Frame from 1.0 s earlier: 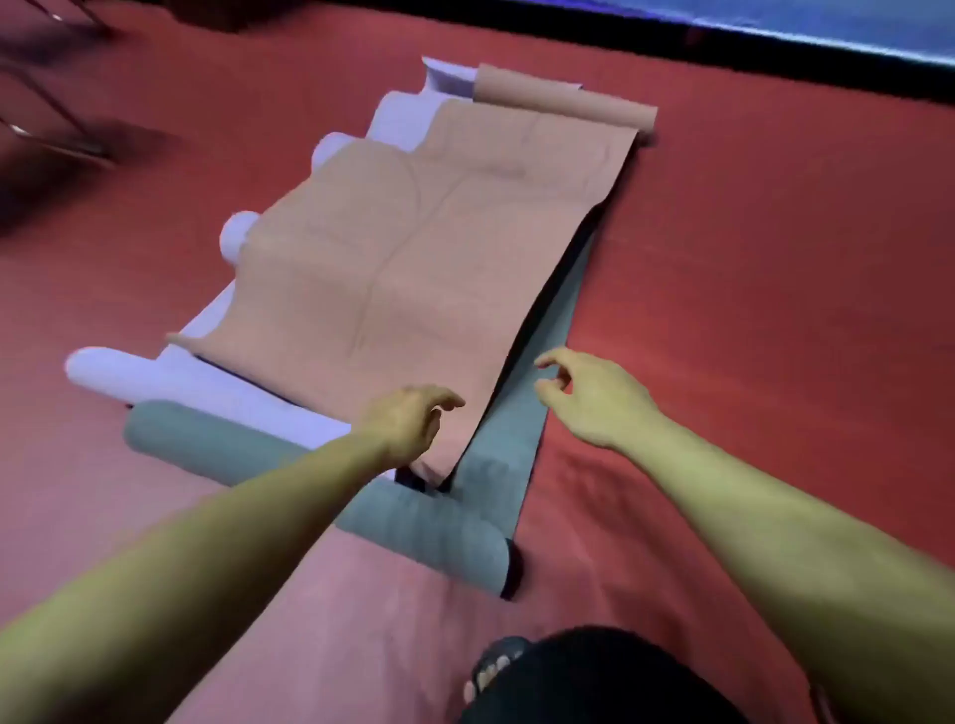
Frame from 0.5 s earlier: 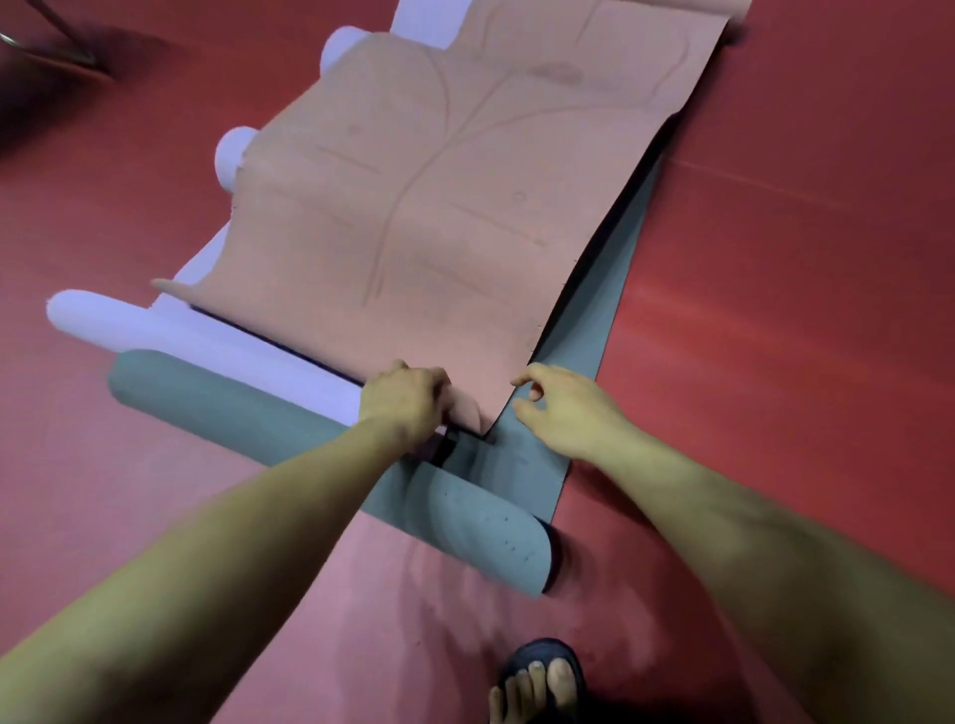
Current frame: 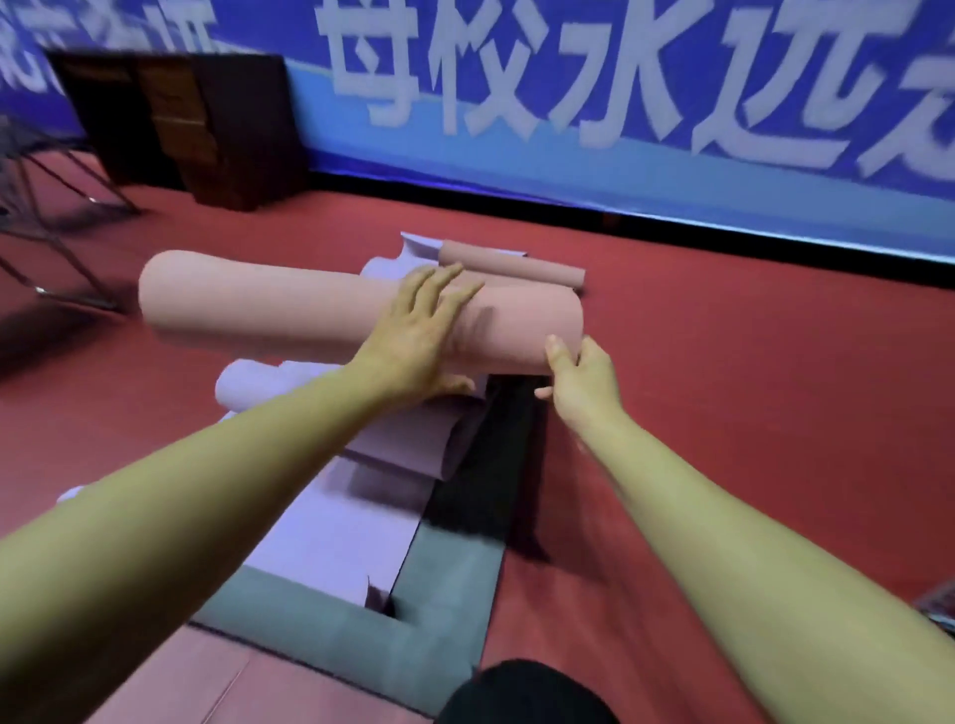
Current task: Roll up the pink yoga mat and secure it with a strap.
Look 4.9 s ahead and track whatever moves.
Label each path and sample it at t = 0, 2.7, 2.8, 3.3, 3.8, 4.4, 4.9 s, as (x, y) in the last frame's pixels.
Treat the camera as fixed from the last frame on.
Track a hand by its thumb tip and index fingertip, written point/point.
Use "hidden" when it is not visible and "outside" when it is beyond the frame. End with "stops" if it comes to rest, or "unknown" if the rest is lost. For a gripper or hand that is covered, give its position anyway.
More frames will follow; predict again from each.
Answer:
pink yoga mat: (373, 311) outside outside (712, 382) (697, 495) (683, 528) (689, 549)
coiled black cord strap: hidden hidden hidden hidden outside outside (843, 701)
left hand: (466, 388)/(468, 283) outside outside (604, 457)/(602, 458) (608, 575)/(616, 525) (620, 602)/(626, 576) (626, 671)/(619, 631)
right hand: (552, 336)/(551, 342) outside outside (794, 518)/(803, 509) (750, 609)/(746, 626) outside (693, 702)/(686, 655)

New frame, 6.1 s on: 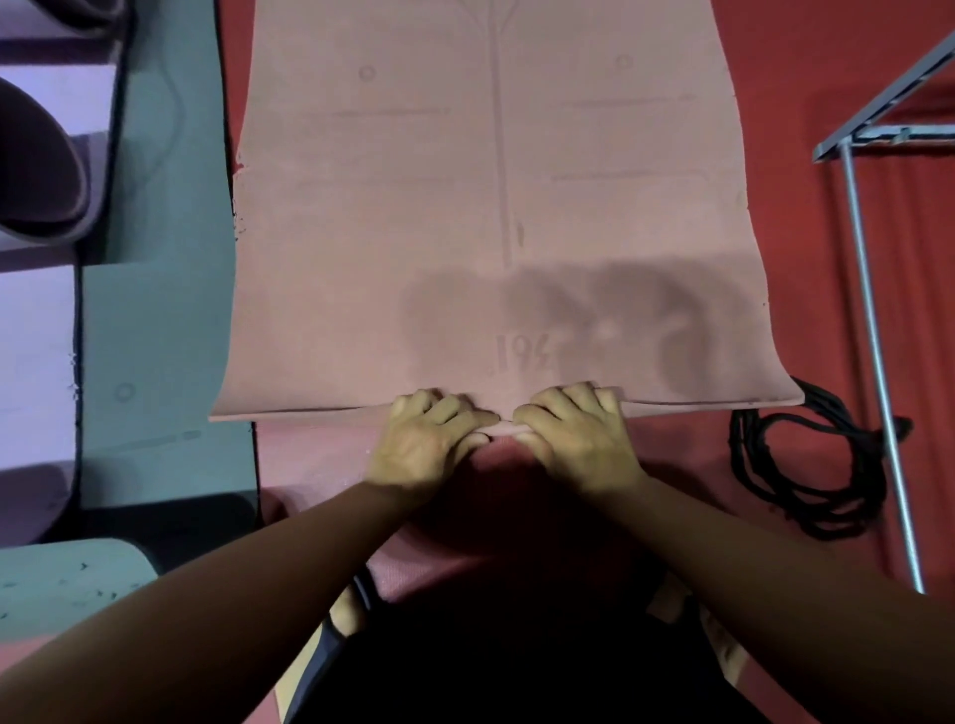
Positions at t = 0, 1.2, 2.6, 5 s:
left hand: (489, 430)/(491, 411) (495, 419)/(486, 406) (500, 385)/(458, 346) unknown
right hand: (518, 422)/(524, 414) (511, 418)/(517, 412) (539, 389)/(540, 330) unknown

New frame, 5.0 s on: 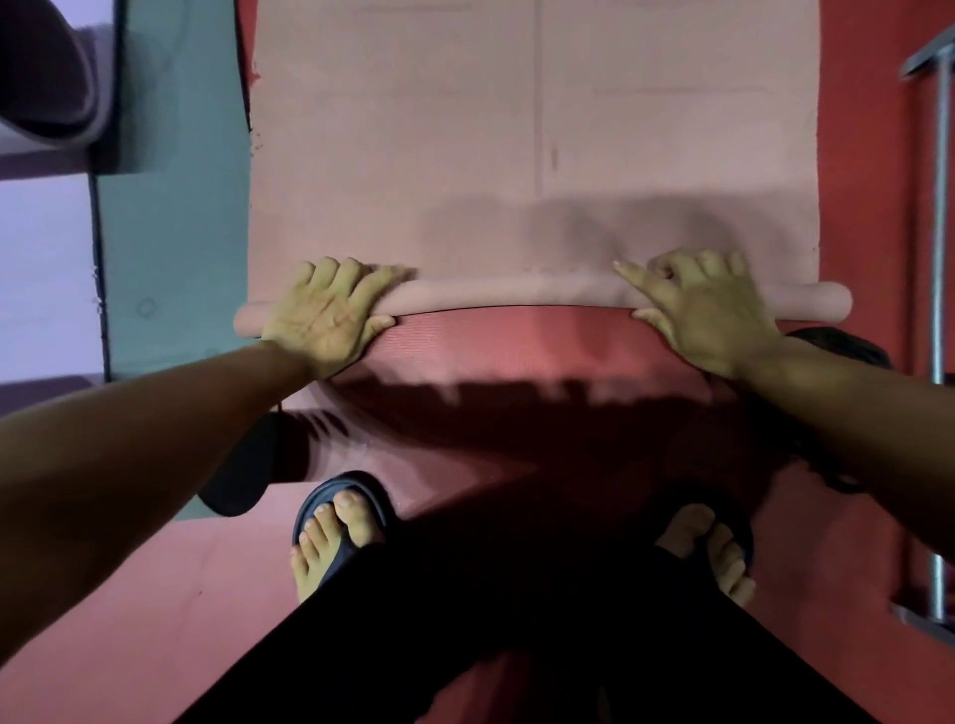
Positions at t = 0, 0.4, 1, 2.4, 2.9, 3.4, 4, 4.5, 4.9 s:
pink yoga mat: hidden (533, 145) (533, 110) (533, 130) (534, 99) (531, 138) (532, 108) (527, 108) (527, 138)

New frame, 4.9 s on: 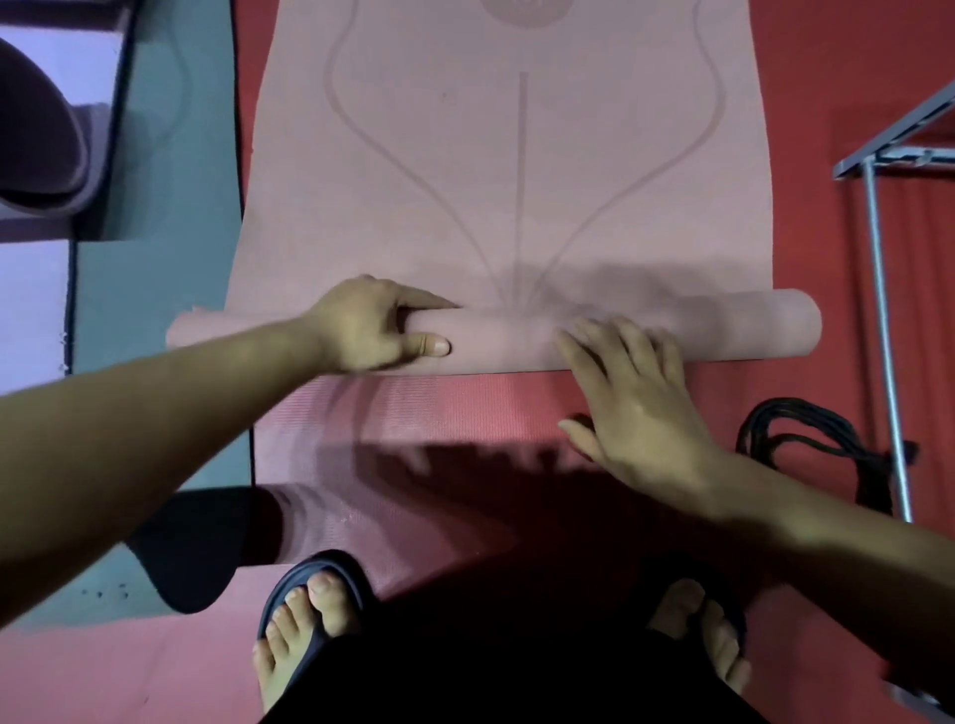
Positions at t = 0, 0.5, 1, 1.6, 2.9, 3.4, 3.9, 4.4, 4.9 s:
pink yoga mat: (510, 224) (514, 183) (520, 242) (519, 195) (523, 205) (532, 260) (524, 210) (520, 284) (521, 239)
left hand: (447, 346)/(456, 305) (465, 308)/(435, 237) (469, 386)/(465, 308) (448, 323)/(450, 237) (466, 309)/(446, 246) (456, 369)/(467, 298) (459, 282)/(453, 222) (438, 409)/(451, 313) (464, 343)/(482, 246)
right hand: (565, 429)/(569, 334) (545, 308)/(552, 239) (569, 392)/(563, 305) (548, 308)/(562, 235) (564, 327)/(564, 251) (586, 375)/(581, 283) (557, 325)/(566, 218) (545, 396)/(539, 299) (558, 383)/(577, 247)

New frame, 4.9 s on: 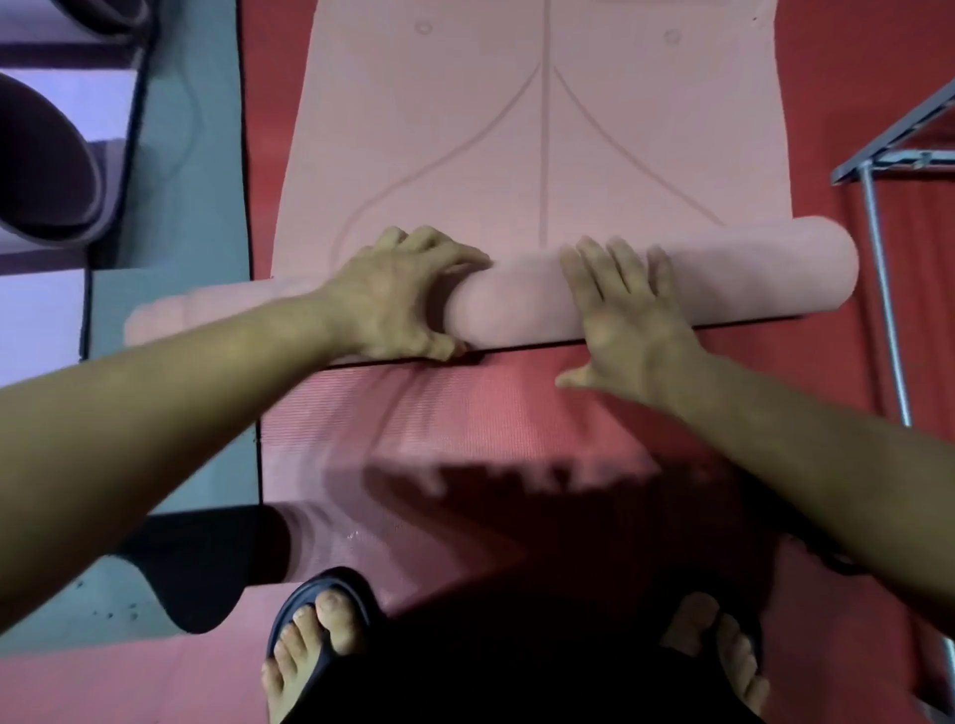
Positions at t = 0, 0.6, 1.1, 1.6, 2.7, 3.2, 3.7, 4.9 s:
pink yoga mat: (519, 254) (516, 309) (516, 259) (520, 299) (518, 228) (504, 309) (496, 248) (512, 288)
left hand: (465, 358)/(481, 262) (463, 429)/(466, 321) (490, 359)/(485, 253) (487, 429)/(487, 309) (454, 330)/(479, 211) (430, 407)/(454, 292) (445, 355)/(447, 233) (469, 374)/(463, 281)
right hand: (561, 394)/(576, 260) (549, 416)/(543, 307) (554, 381)/(579, 249) (560, 393)/(558, 311) (571, 316)/(574, 191) (552, 390)/(558, 294) (541, 266)/(550, 227) (582, 291)/(587, 270)

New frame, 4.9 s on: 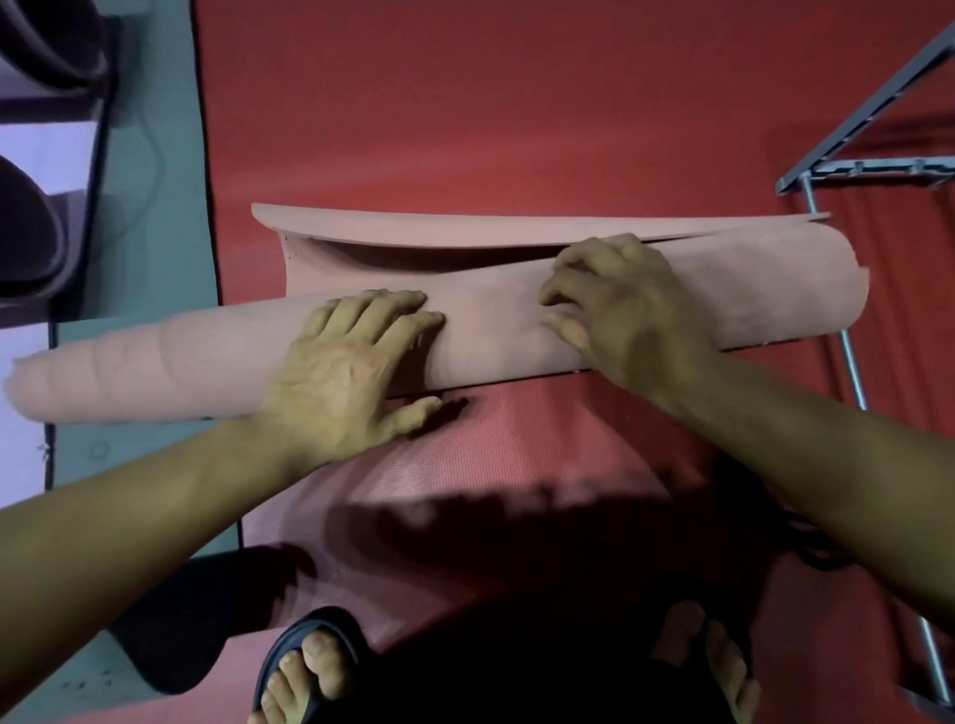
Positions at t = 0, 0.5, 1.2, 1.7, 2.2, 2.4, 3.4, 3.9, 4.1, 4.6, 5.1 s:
pink yoga mat: (477, 316) (462, 273) (493, 341) (494, 347) outside hidden hidden hidden hidden hidden hidden
left hand: (441, 403)/(430, 312) (425, 355)/(422, 226) (427, 397)/(411, 296) (430, 397)/(390, 316) (411, 257)/(262, 92) unknown
right hand: (546, 314)/(549, 294) (533, 343)/(520, 308) (540, 393)/(535, 379) (568, 304)/(559, 347) outside unknown

